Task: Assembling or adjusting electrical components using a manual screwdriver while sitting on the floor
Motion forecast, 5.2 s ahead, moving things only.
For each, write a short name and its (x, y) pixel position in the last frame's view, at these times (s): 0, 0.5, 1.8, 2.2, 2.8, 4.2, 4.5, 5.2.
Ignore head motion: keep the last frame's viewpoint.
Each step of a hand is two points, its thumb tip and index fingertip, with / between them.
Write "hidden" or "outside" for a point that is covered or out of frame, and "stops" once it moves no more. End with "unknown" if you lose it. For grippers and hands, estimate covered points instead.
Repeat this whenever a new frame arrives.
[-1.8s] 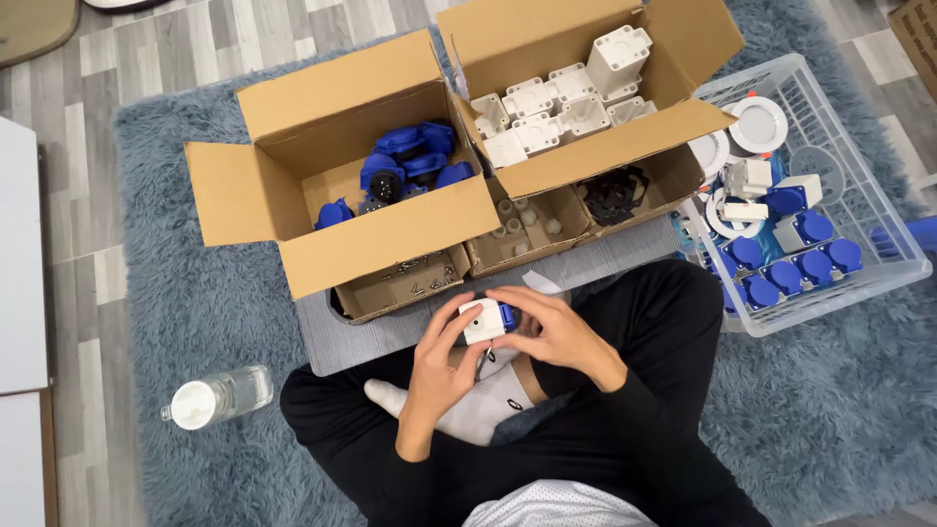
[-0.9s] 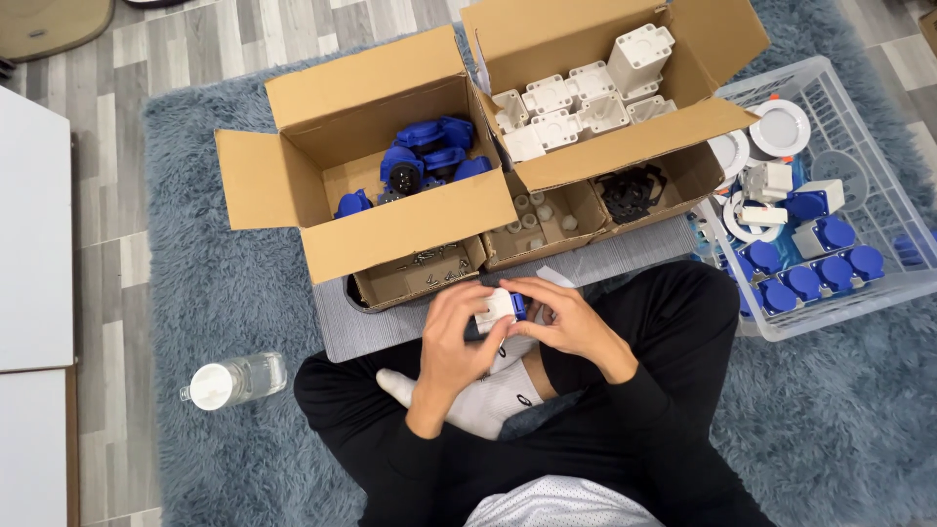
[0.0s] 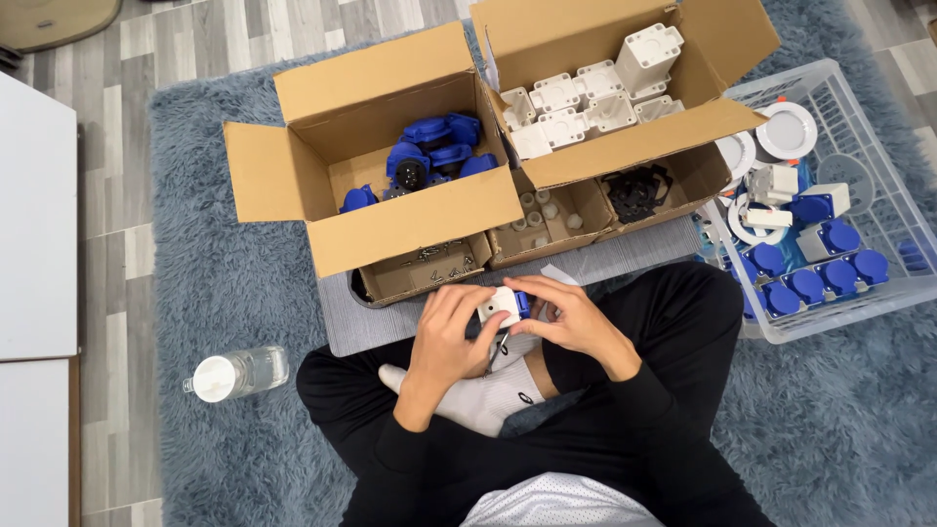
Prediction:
white and blue electrical socket: (504, 307) (503, 308) (497, 301) (474, 323) stops
orange-handled screwdriver: (504, 341) (504, 341) (504, 341) (504, 341) (501, 354) (733, 455) (722, 467) (738, 441)
left hand: (502, 313)/(497, 291) (502, 314)/(502, 294) (492, 321)/(482, 316) (525, 245)/(524, 235) (359, 408)/(356, 406) (391, 449)/(362, 443) (393, 448)/(363, 438) (458, 319)/(443, 296)
right hand: (512, 328)/(509, 282) (512, 328)/(508, 282) (528, 345)/(527, 341) (515, 354)/(501, 345) (518, 351)/(497, 343) (705, 393)/(735, 388) (702, 394)/(721, 388) (710, 412)/(727, 398)

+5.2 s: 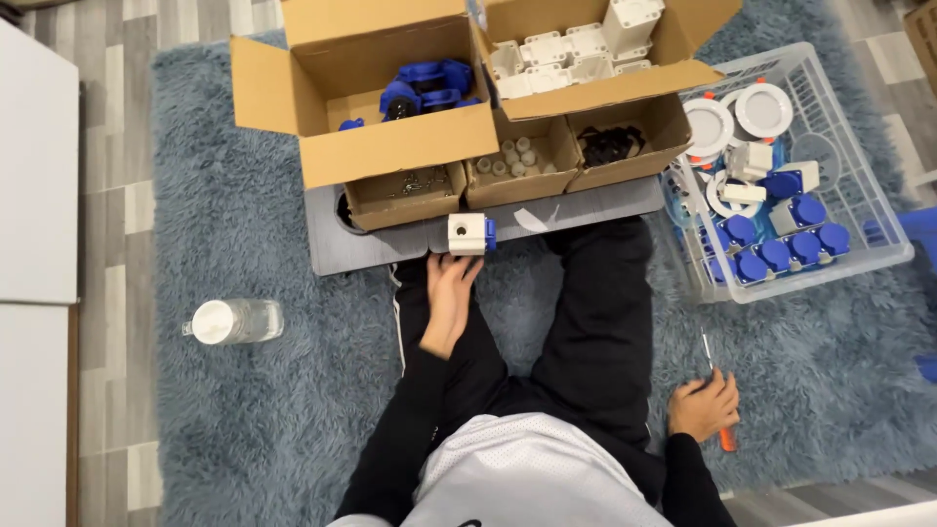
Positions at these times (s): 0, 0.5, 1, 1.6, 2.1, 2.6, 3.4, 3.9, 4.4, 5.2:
white and blue electrical socket: (471, 234) (471, 234) (471, 234) (471, 234) (471, 234) (484, 258) (482, 252) (483, 258) stops
orange-handled screwdriver: (717, 392) (718, 404) (722, 419) (718, 375) (772, 360) (760, 310) (598, 266) (598, 272) stops
left hand: (460, 264)/(448, 242) (480, 284)/(470, 260) (479, 325)/(471, 298) (478, 332)/(473, 303) (461, 303)/(457, 283) (511, 296)/(499, 260) stops
right hand: (698, 381)/(717, 369) (698, 388)/(716, 375) (711, 411)/(724, 400) (716, 396)/(741, 373) (780, 382)/(784, 371) (849, 322)/(837, 299) (661, 273)/(663, 263) (654, 270)/(650, 272) (647, 276)/(644, 272) (642, 285)/(636, 275)

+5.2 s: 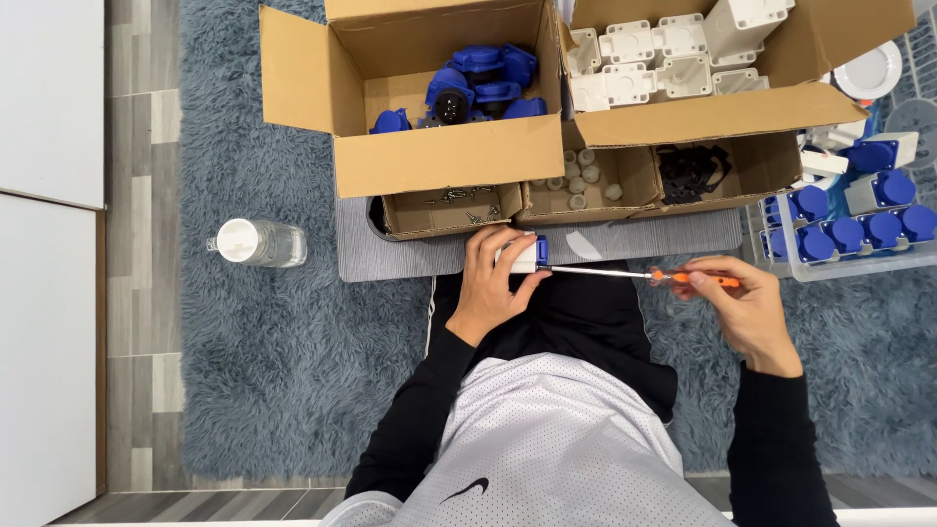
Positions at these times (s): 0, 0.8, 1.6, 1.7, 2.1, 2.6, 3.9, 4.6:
right hand: (694, 279)/(688, 267) (692, 293)/(693, 270) (694, 270)/(677, 278) (691, 281)/(685, 272) (689, 279)/(678, 268) (690, 299)/(694, 273) (689, 302)/(692, 264) (688, 300)/(694, 285)

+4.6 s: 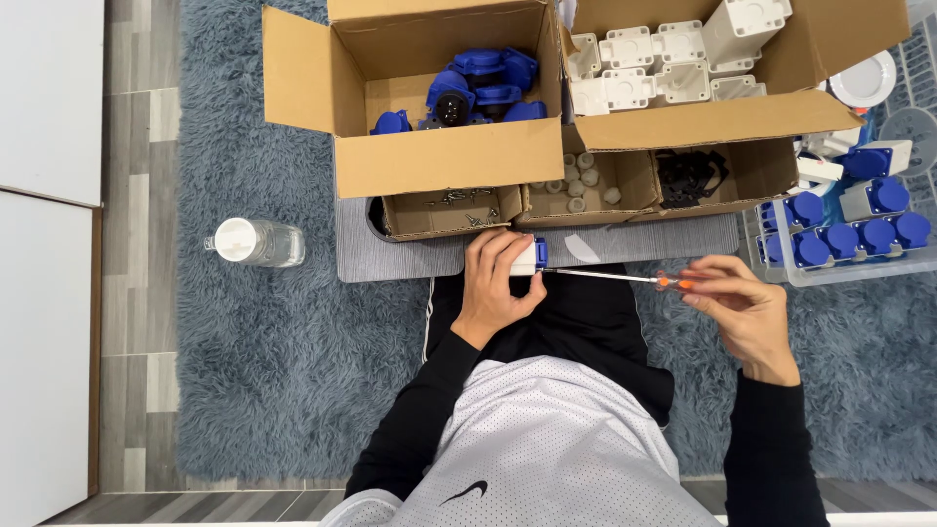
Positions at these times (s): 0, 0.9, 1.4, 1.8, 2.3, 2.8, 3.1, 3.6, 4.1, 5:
orange-handled screwdriver: (649, 280) (659, 286) (675, 273) (672, 273) (673, 280) (662, 281) (659, 280) stops
left hand: (537, 271)/(528, 235) (543, 272)/(551, 262) (497, 233)/(479, 230) (548, 281)/(531, 235) (533, 279)/(539, 269) (535, 278)/(538, 254) (544, 282)/(538, 247) (552, 284)/(539, 243) stops
right hand: (688, 305)/(694, 289) (713, 308)/(716, 288) (735, 298)/(740, 276) (742, 287)/(745, 272) (745, 288)/(746, 276) (726, 286)/(727, 275) (721, 286)/(722, 275) (718, 280)/(715, 270) (718, 278)/(714, 269) (695, 305)/(709, 291)

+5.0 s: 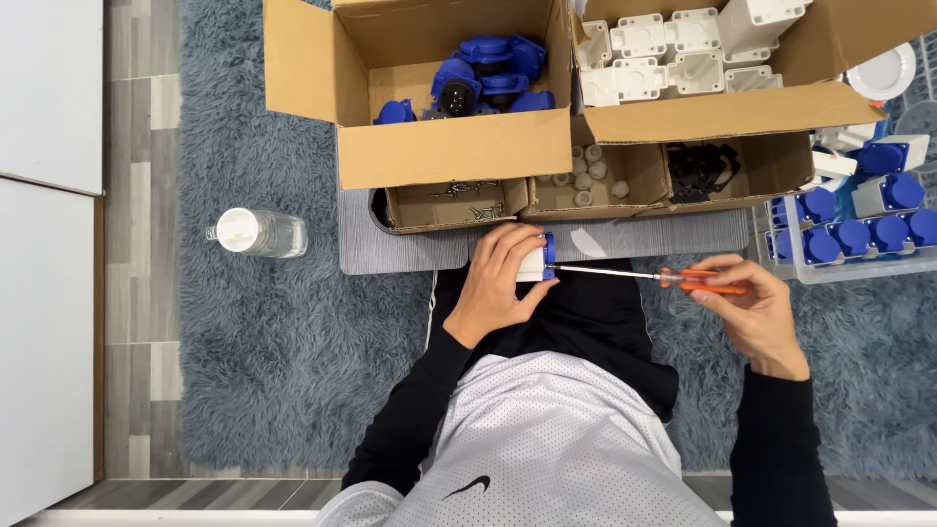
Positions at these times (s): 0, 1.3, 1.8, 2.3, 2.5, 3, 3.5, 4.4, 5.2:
right hand: (700, 301)/(715, 287) (702, 296)/(706, 275) (704, 289)/(703, 274) (703, 281)/(695, 270) (705, 296)/(707, 276) (702, 289)/(696, 273) (707, 274)/(692, 277) (704, 299)/(711, 281) (693, 303)/(698, 264)

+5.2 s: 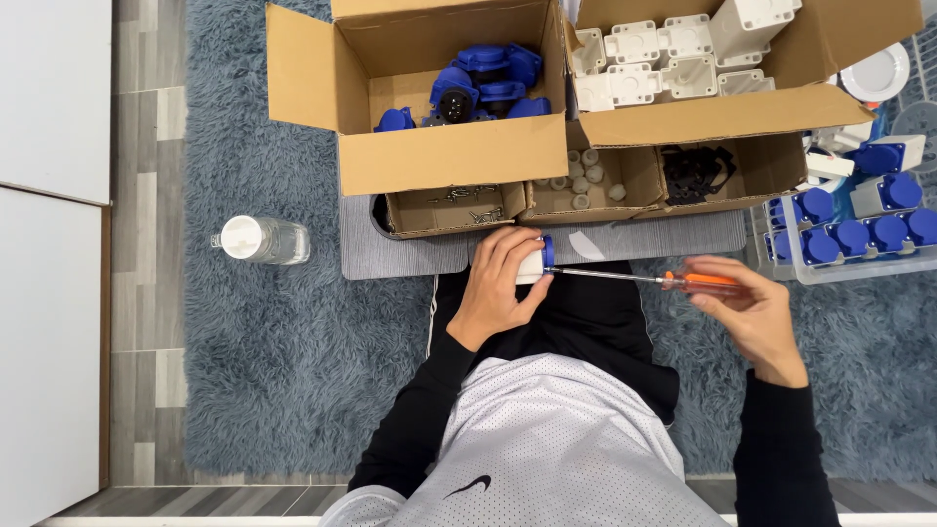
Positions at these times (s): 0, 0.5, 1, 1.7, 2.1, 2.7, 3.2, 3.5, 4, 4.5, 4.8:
orange-handled screwdriver: (656, 280) (656, 281) (666, 286) (679, 284) (691, 274) (679, 274) (676, 276) (666, 279) (660, 278) stops
left hand: (549, 275)/(541, 240) (546, 273)/(542, 242) (551, 270)/(550, 257) (507, 250)/(525, 247) (523, 264)/(508, 242) (555, 287)/(529, 235) (532, 272)/(535, 255) (556, 279)/(538, 258) (548, 273)/(551, 254) stops
right hand: (692, 305)/(696, 266) (704, 295)/(701, 277) (717, 308)/(722, 290) (739, 307)/(745, 285) (743, 311)/(754, 283) (750, 280)/(752, 265) (745, 282)/(747, 270) (731, 285)/(734, 271) (723, 276)/(723, 265) (707, 284)/(698, 278) (703, 303)/(707, 279)

